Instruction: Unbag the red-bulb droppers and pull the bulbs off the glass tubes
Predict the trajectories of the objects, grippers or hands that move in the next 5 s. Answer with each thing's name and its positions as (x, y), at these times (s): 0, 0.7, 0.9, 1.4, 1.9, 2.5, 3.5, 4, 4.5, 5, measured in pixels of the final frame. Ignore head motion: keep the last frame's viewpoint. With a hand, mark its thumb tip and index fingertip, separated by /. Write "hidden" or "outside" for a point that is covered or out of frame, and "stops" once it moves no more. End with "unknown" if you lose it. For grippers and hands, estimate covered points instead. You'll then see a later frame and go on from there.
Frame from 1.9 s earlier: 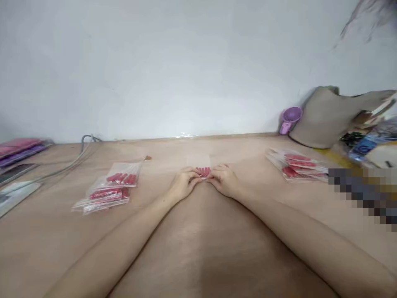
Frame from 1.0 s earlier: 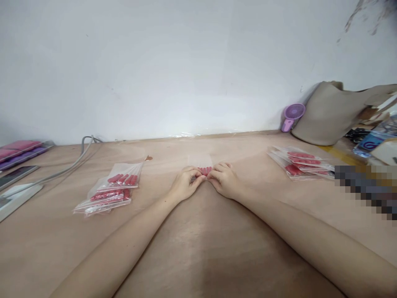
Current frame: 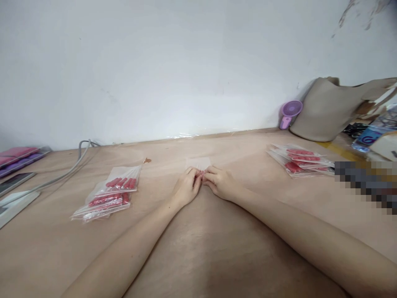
clear zip bag: (198, 166) (202, 170) (202, 171) (201, 171) (202, 176) (202, 177) (202, 174) (194, 169) stops
bunch of red-bulb glass droppers: hidden hidden hidden hidden hidden (210, 177) (222, 168) (230, 162) (226, 173) (225, 169)
left hand: (200, 176)/(201, 179) (201, 175)/(201, 170) (200, 175)/(200, 171) (197, 177)/(197, 165) (199, 178)/(196, 175) (199, 177)/(197, 172) (194, 175)/(197, 169) (187, 172)/(191, 170) stops
right hand: (204, 181)/(204, 183) (218, 171)/(217, 171) (219, 169)/(217, 166) (216, 176)/(210, 169) (215, 176)/(212, 172) (210, 183)/(208, 179) (224, 171)/(223, 166) (230, 165)/(228, 163) (222, 177)/(223, 169) (226, 170)/(225, 168)

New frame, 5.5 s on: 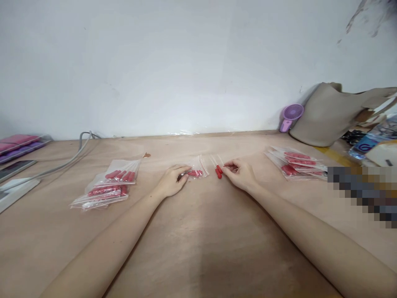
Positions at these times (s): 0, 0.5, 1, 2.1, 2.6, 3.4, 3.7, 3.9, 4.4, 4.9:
clear zip bag: (194, 167) (195, 175) (189, 178) (164, 168) (160, 168) (149, 170) stops
bunch of red-bulb glass droppers: (219, 170) (220, 170) (220, 170) (220, 170) (220, 170) (220, 170) (208, 169) stops
bunch of red-bulb glass droppers: (195, 173) (195, 173) (192, 181) (214, 155) (205, 167) (218, 172) (217, 170) (216, 169) stops
left hand: (188, 174)/(193, 168) (189, 182)/(196, 174) (189, 182)/(195, 175) (166, 172)/(159, 173) (173, 172)/(169, 164) (205, 177)/(202, 162) (215, 177)/(213, 162) (217, 178)/(212, 160) (214, 181)/(207, 161) (133, 177)/(131, 166)
right hand: (223, 168)/(223, 167) (213, 176)/(207, 176) (197, 188)/(196, 184) (215, 157)/(213, 157) (208, 169)/(211, 168) (214, 166)/(220, 161) (212, 163)/(215, 159) (213, 163)/(213, 161) (220, 161)/(223, 159) (227, 171)/(226, 169)

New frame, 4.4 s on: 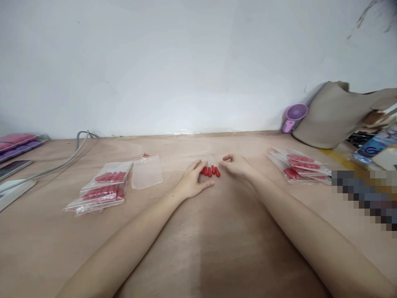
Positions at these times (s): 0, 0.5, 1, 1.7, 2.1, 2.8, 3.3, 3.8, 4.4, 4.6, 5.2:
clear zip bag: (112, 173) (110, 176) (102, 156) (185, 172) (181, 171) (179, 172) (179, 174) (178, 186) (181, 210) (181, 208) (181, 204)
left hand: (214, 184)/(207, 163) (131, 180)/(129, 168) (99, 160)/(103, 153) (191, 177)/(193, 168) (192, 184)/(192, 183) (189, 181)/(189, 183) (187, 179)/(188, 182) (178, 173)/(181, 176) (184, 217)/(196, 191) (180, 210)/(194, 187) (186, 200)/(189, 185)
right hand: (220, 163)/(223, 160) (227, 174)/(226, 171) (229, 173)/(227, 171) (210, 182)/(207, 175) (202, 177)/(200, 178) (194, 178)/(194, 180) (191, 180)/(192, 182) (192, 192)/(192, 197) (202, 198)/(197, 195) (198, 208)/(191, 194) (190, 206)/(190, 196)

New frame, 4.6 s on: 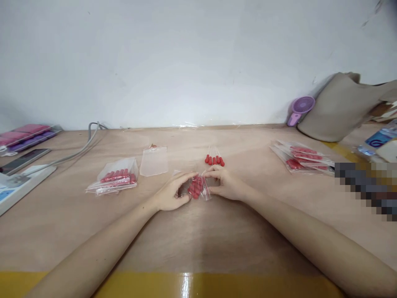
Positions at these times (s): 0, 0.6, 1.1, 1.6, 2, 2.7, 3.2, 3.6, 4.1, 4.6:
bunch of red-bulb glass droppers: hidden (198, 180) (206, 176) (224, 163) (238, 142) (226, 156) stops
left hand: (188, 194)/(200, 174) (193, 186)/(195, 172) (193, 186)/(197, 173) (194, 185)/(196, 172) (193, 184)/(196, 172) (194, 184)/(197, 173) (194, 185)/(197, 173) (193, 184)/(197, 173) (194, 187)/(198, 174) (196, 197)/(201, 175)
right hand: (204, 192)/(197, 180) (197, 190)/(196, 182) (207, 181)/(203, 176) (228, 160)/(231, 156) (242, 147)/(237, 149) (227, 162)/(222, 161) (228, 164)/(222, 162) (225, 162)/(223, 162) (206, 180)/(204, 180) (202, 192)/(198, 183)

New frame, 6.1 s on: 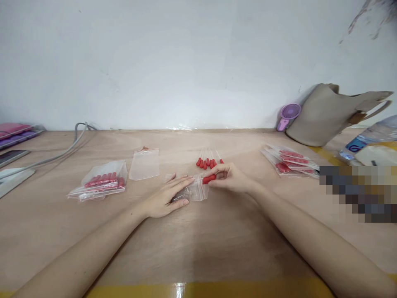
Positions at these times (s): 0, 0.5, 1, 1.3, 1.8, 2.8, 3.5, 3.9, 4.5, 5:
clear zip bag: (192, 190) (193, 189) (193, 188) (193, 188) hidden hidden hidden hidden (187, 183) (187, 183)
bunch of red-bulb glass droppers: (208, 179) (237, 145) (219, 155) (222, 156) (228, 158) (224, 161) (222, 162) (220, 161) (221, 161) (225, 160)
right hand: (211, 184)/(206, 178) (235, 148)/(234, 144) (220, 160)/(215, 158) (223, 157)/(218, 154) (224, 159)/(227, 157) (217, 162)/(219, 156) (223, 167)/(215, 159) (217, 165)/(215, 161) (214, 168)/(216, 161) (217, 160)/(221, 155)

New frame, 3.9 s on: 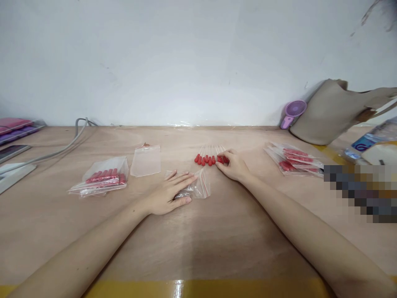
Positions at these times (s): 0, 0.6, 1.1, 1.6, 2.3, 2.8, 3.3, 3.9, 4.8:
clear zip bag: hidden (188, 181) (188, 181) (188, 181) (194, 182) (197, 187) (172, 178) (147, 153) (143, 153)
right hand: (219, 163)/(217, 158) (216, 165)/(218, 158) (219, 158)/(223, 152) (219, 158)/(220, 155) (220, 160)/(218, 159) (214, 202)/(206, 192) (215, 198)/(208, 189) (227, 157)/(228, 155) (279, 150)/(283, 146)

